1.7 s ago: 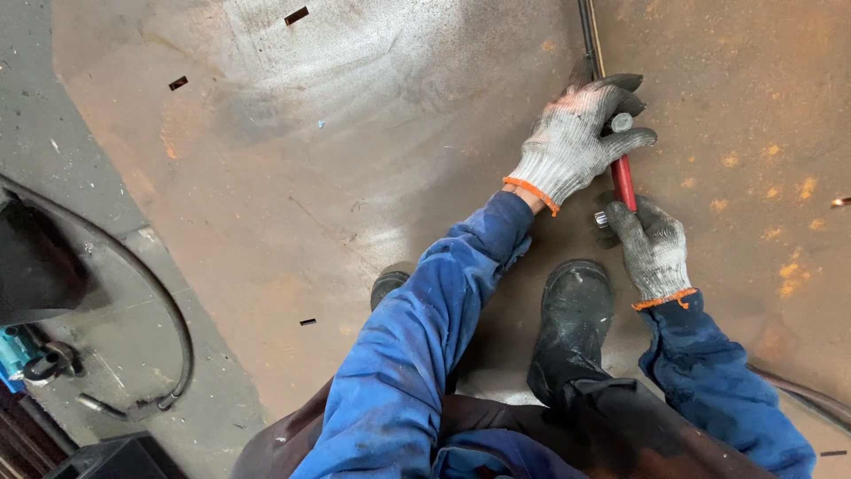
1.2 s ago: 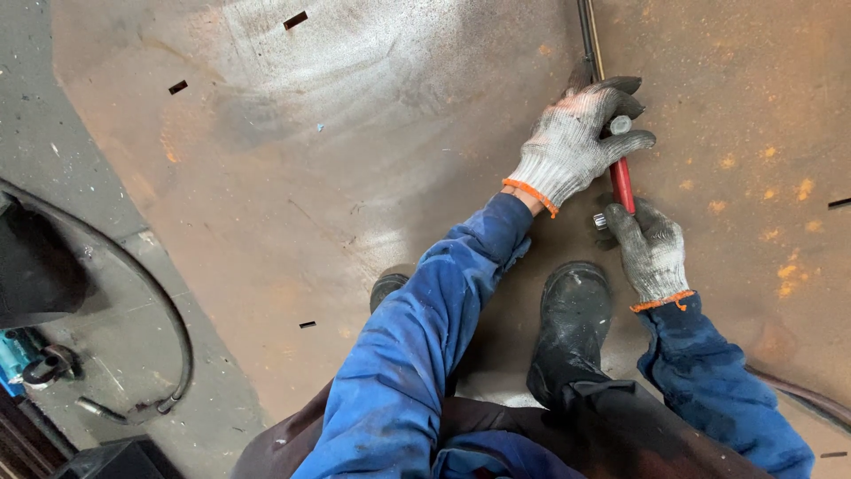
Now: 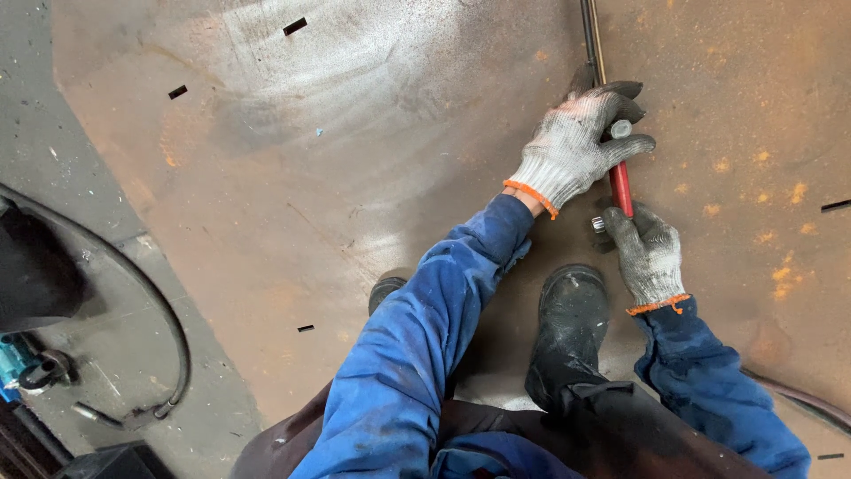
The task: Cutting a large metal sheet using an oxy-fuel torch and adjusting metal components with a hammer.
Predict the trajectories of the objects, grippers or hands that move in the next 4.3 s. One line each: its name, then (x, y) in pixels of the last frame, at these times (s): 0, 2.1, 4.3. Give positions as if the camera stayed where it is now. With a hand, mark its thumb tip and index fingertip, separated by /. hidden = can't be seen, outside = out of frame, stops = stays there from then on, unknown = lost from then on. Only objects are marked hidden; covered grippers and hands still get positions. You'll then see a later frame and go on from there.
right hand: (610, 215)/(607, 208) (587, 213)/(577, 204) unknown

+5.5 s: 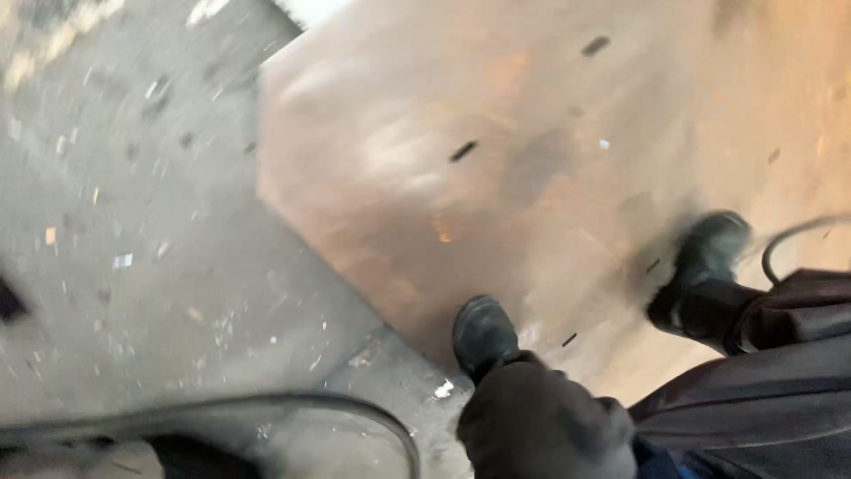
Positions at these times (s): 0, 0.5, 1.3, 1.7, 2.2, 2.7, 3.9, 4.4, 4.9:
red-handled oxy-fuel cutting torch: hidden hidden outside outside outside outside outside outside (842, 207)
T-shaped steel chipping hammer: hidden hidden (447, 247) (465, 226) outside outside (591, 30) (586, 56) (603, 161)

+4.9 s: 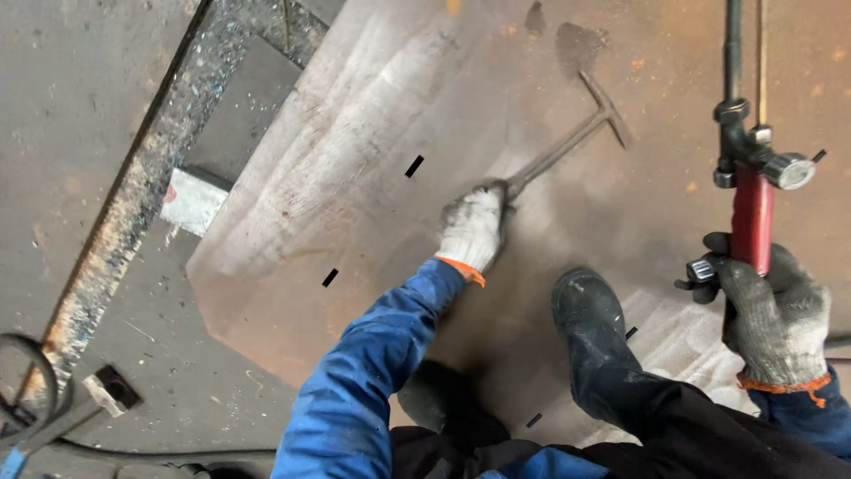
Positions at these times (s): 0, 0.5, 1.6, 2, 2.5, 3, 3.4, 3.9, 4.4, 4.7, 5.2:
red-handled oxy-fuel cutting torch: (751, 157) (698, 182) (640, 290) (593, 278) (579, 270) (573, 277) (569, 267) (570, 265) (560, 265) stops
T-shaped steel chipping hammer: (552, 156) (554, 176) (577, 228) (564, 218) stops
left hand: (505, 209)/(501, 196) (510, 228)/(505, 217) (514, 343)/(496, 309) (594, 376)/(528, 309) (645, 387)/(580, 309) (590, 308)/(563, 262) (583, 296)/(563, 252) (578, 288)/(566, 245) (572, 285)/(558, 249) stops
right hand: (727, 265)/(717, 249) (695, 283)/(683, 259) (674, 379)/(672, 352) (658, 353)/(653, 332) (647, 341)/(647, 316) (624, 338)/(625, 315) (614, 326)/(607, 305) (614, 322)/(609, 301) (606, 323)/(603, 302) stops

